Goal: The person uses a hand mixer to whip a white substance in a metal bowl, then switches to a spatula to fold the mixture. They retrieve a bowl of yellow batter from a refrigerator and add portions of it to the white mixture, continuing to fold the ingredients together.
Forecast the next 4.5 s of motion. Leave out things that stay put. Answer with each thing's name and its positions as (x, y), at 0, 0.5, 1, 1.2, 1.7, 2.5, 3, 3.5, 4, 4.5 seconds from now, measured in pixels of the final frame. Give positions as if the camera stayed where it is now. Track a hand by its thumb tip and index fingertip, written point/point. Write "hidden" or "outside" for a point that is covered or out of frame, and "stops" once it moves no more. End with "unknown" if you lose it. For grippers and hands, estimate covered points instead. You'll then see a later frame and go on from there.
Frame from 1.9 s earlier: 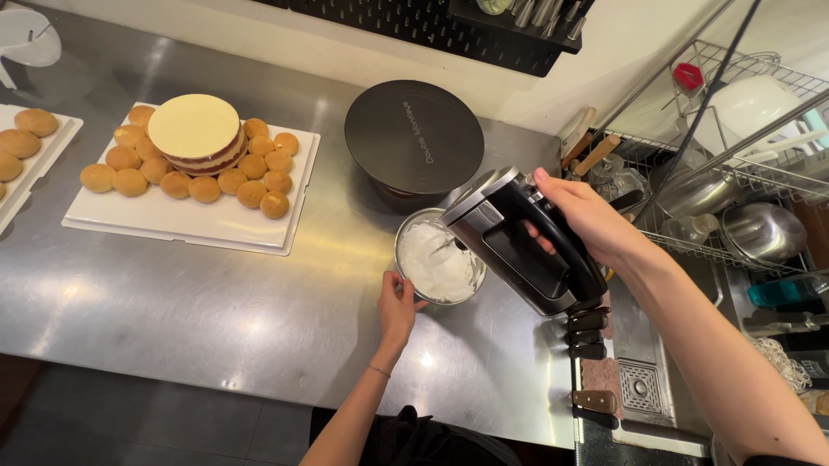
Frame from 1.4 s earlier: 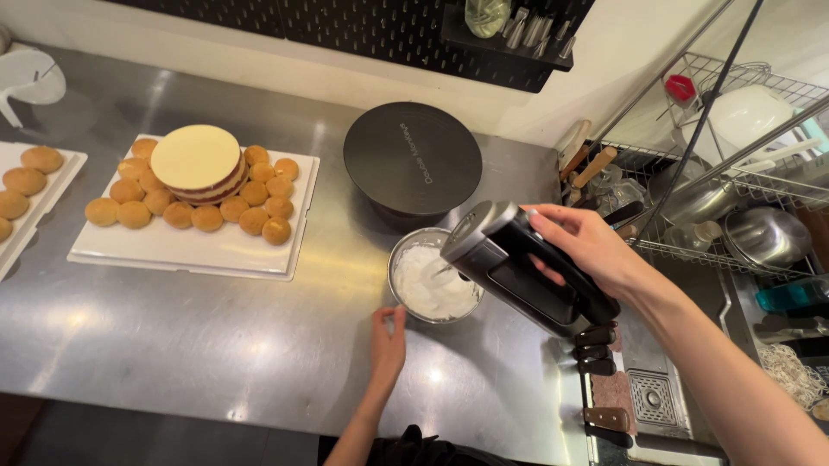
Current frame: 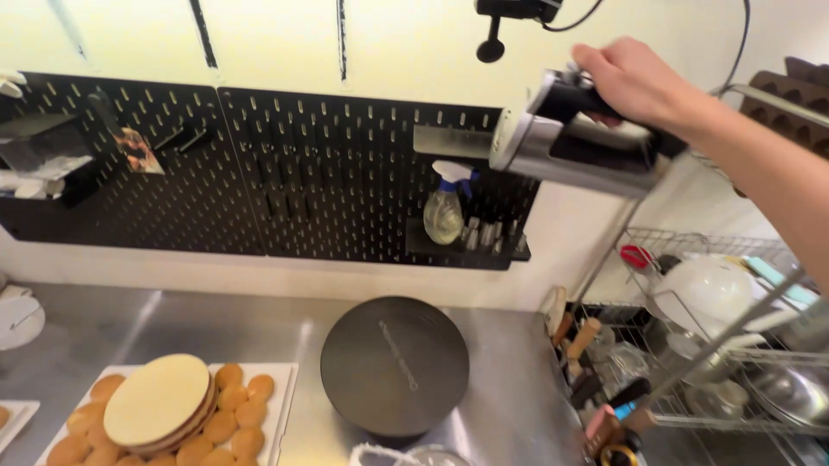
black and silver hand mixer: (583, 140) (495, 97) (467, 111) hidden hidden hidden hidden hidden hidden hidden
metal beater attachment: hidden hidden (380, 410) (422, 425) outside outside outside outside outside outside
metal bowl of white cream: (438, 458) (438, 458) (438, 458) (438, 458) (438, 458) outside outside outside stops
right hand: (578, 51)/(601, 125) (474, 25)/(491, 60) (537, 87)/(540, 108) (509, 419)/(487, 424) outside outside outside outside outside outside

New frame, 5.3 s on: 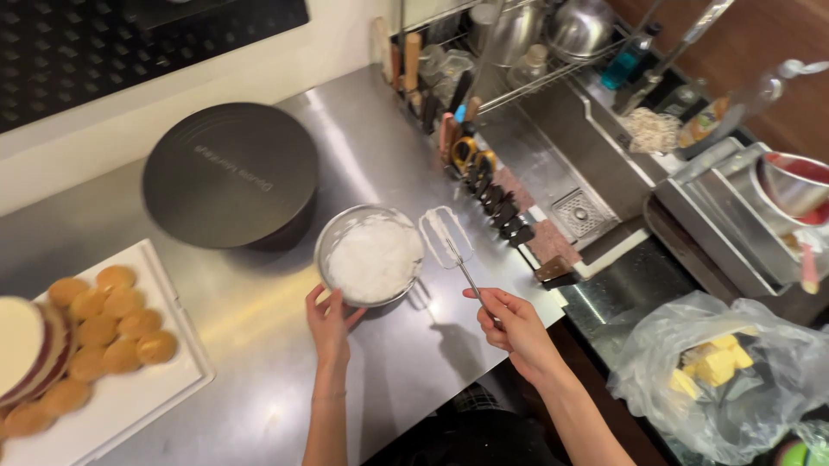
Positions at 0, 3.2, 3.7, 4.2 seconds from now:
metal beater attachment: (457, 259) outside outside hidden
metal bowl of white cream: (369, 256) hidden hidden (294, 306)
pink-handled spatula: hidden (804, 247) outside (690, 197)
right hand: (486, 296)/(465, 295) (773, 270)/(816, 265) outside (645, 287)/(663, 285)

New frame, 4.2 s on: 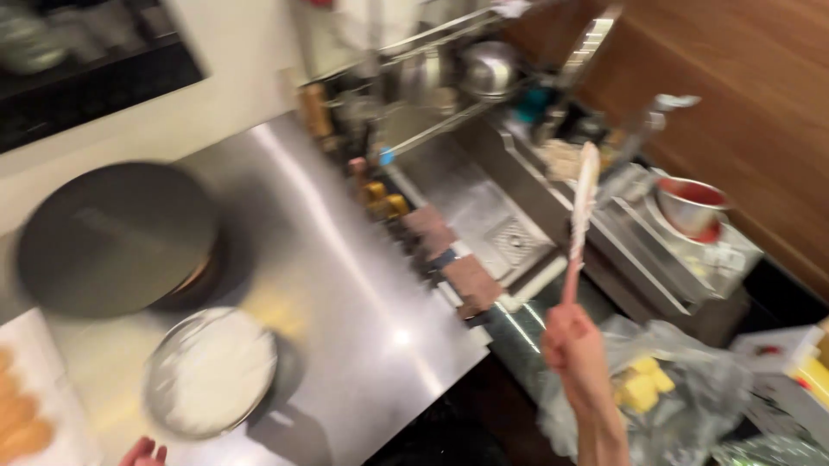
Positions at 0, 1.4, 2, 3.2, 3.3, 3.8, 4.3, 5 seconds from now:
metal bowl of white cream: (211, 373) (276, 357) (278, 361) (262, 359) (258, 358) (253, 358) (261, 375) (258, 371)
pink-handled spatula: (578, 239) (272, 373) (302, 411) (266, 392) (261, 379) (276, 382) (267, 366) (276, 367)
left hand: (137, 442)/(137, 425) (203, 423)/(192, 401) (219, 436)/(202, 416) (195, 429)/(180, 406) (192, 430)/(177, 409) (187, 433)/(168, 415) (185, 446)/(170, 424) (200, 453)/(183, 438)
right hand: (548, 332)/(562, 331) (286, 369)/(304, 383) (325, 419)/(335, 418) (283, 383)/(280, 415) (291, 370)/(293, 400) (315, 366)/(278, 372) (295, 340)/(278, 350) (289, 361)/(306, 375)

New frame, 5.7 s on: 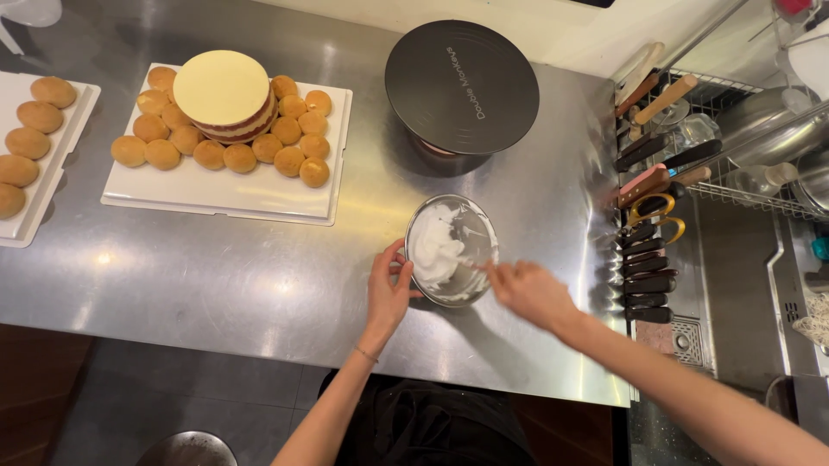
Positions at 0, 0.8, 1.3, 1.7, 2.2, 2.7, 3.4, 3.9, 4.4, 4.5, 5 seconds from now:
metal bowl of white cream: (452, 250) (455, 264) (449, 267) (453, 262) (442, 247) (434, 240) (426, 240) (425, 246) (436, 262) (438, 268) (435, 262)
pink-handled spatula: (477, 267) (485, 284) (494, 224) (471, 312) (461, 331) (471, 311) (516, 319) (490, 330) (491, 305) (476, 324) (458, 352)
left hand: (409, 264)/(402, 240) (408, 282)/(403, 258) (408, 262)/(415, 239) (406, 269)/(407, 244) (394, 249)/(395, 230) (381, 241)/(384, 223) (374, 253)/(372, 233) (381, 255)/(378, 237) (387, 268)/(388, 244) (393, 274)/(393, 250) (387, 280)/(384, 262)
right hand: (506, 279)/(488, 268) (488, 291)/(476, 305) (541, 224)/(519, 212) (470, 326)/(478, 344) (478, 345)/(469, 367) (486, 359)/(493, 356) (549, 370)/(554, 360) (543, 376)/(515, 335) (517, 327)/(522, 324) (499, 339)/(510, 347) (472, 367)/(452, 389)

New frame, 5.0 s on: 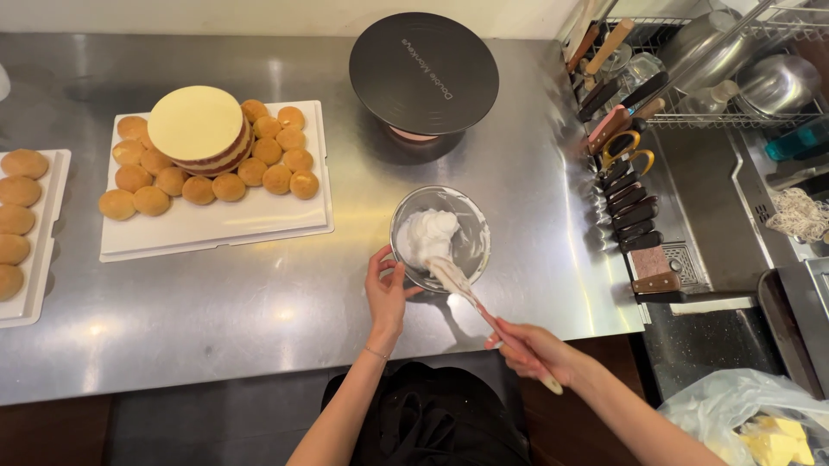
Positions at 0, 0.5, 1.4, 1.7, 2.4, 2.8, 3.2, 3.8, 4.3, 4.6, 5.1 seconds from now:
metal bowl of white cream: (439, 238) (427, 229) (449, 210) stops
pink-handled spatula: (483, 312) (530, 334) (429, 282) stops
dark refrigerator door: hidden hidden hidden hidden hidden hidden hidden (429, 361) (429, 361) (466, 351) (564, 436)
left hand: (401, 264)/(394, 248) (389, 255)/(380, 242) (247, 218)/(268, 212) outside unknown
right hand: (499, 322)/(487, 346) (546, 340)/(528, 378) (394, 219)/(401, 190) (99, 271)/(112, 262) unknown

